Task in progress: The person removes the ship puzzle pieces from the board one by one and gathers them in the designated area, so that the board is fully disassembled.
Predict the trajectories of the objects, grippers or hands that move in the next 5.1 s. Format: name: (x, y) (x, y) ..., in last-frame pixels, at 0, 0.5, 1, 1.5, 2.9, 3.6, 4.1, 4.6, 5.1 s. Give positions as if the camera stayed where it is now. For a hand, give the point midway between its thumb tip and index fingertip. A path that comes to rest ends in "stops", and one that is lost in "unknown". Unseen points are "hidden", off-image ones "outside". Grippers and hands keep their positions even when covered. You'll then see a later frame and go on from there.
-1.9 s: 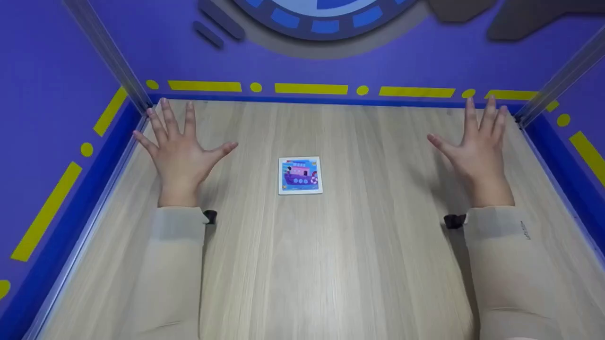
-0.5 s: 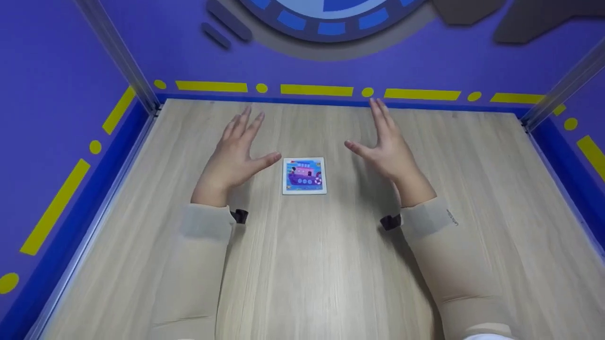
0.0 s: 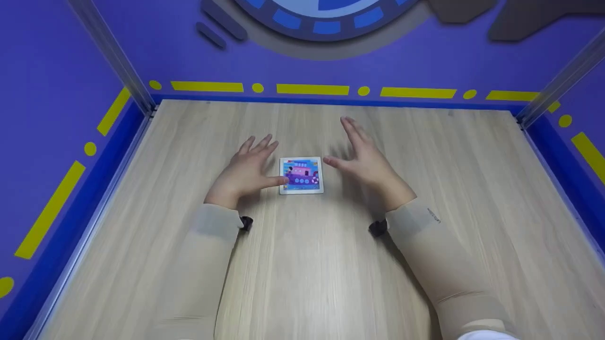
left hand: (286, 164) (286, 177) (288, 180) (291, 186) stops
right hand: (336, 140) (326, 152) (313, 162) (301, 171) (301, 178) stops

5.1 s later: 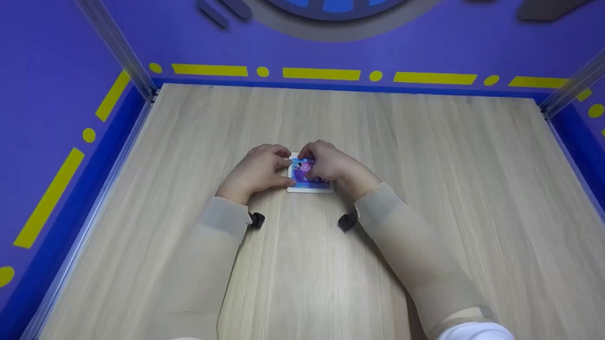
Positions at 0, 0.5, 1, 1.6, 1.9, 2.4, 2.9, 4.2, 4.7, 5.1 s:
light blue puzzle piece with black patch: (297, 161) (297, 161) (297, 161) (298, 161) (298, 161) (298, 161) (297, 161) (298, 160) (298, 159) (305, 148)
right hand: (306, 171) (308, 170) (309, 171) (309, 171) (309, 171) (308, 170) (308, 171) (306, 162) (307, 160) (313, 149)

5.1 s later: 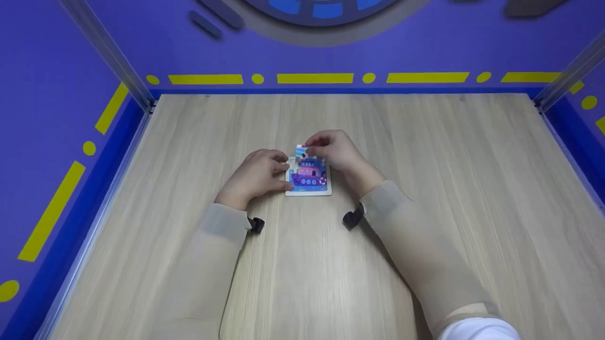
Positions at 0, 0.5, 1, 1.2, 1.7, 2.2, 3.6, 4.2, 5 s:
light blue puzzle piece with black patch: (302, 152) (338, 134) (362, 129) (363, 131) (367, 137) stops
right hand: (310, 153) (347, 132) (370, 127) (372, 131) (373, 135) (375, 137) (364, 136) (326, 144) (304, 169)

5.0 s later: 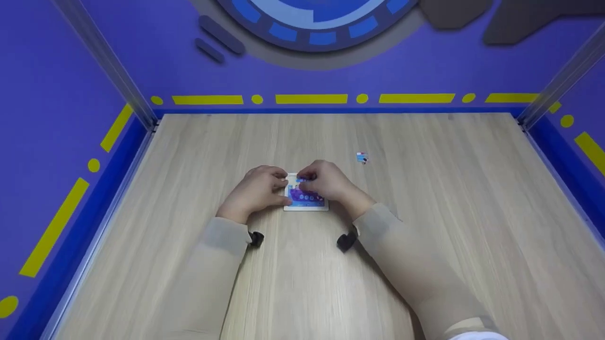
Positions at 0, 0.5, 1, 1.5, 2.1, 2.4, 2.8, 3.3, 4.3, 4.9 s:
blue puzzle piece with cabin windows: (304, 180) (305, 179) (307, 177) (307, 178) (306, 180) (306, 180) (307, 179) (307, 181) (319, 161) (364, 137)
right hand: (302, 184) (302, 185) (302, 185) (301, 183) (306, 183) (306, 183) (307, 183) (308, 184) (326, 164) (370, 140)

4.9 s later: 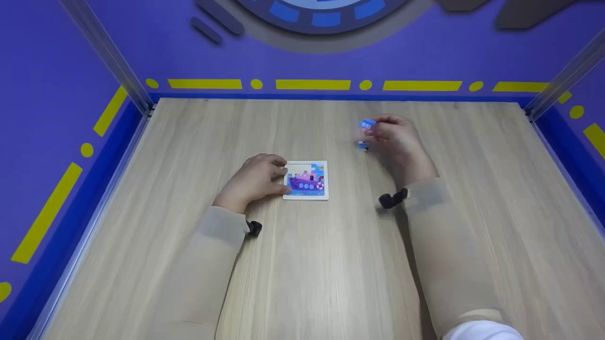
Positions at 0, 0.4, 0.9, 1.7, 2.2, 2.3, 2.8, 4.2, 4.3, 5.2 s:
blue puzzle piece with cabin windows: (367, 126) (390, 117) (395, 123) (380, 144) stops
right hand: (373, 128) (398, 117) (405, 125) (390, 142) (391, 146) (391, 147) (392, 148) (338, 153) (333, 155) (318, 175)

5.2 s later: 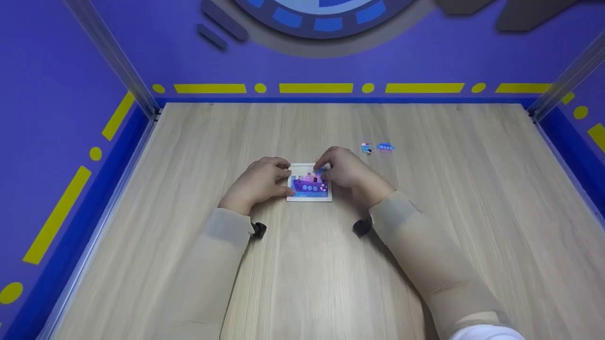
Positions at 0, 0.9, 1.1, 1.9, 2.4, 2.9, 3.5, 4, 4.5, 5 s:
sky blue puzzle piece with yellow spot: (321, 171) (320, 169) (321, 169) (325, 161) (348, 135) (385, 118) (410, 119) (408, 139) (404, 147) (404, 147)
right hand: (322, 177) (323, 176) (323, 174) (328, 160) (351, 134) (387, 117) (415, 117) (415, 137) (410, 148) (411, 147)

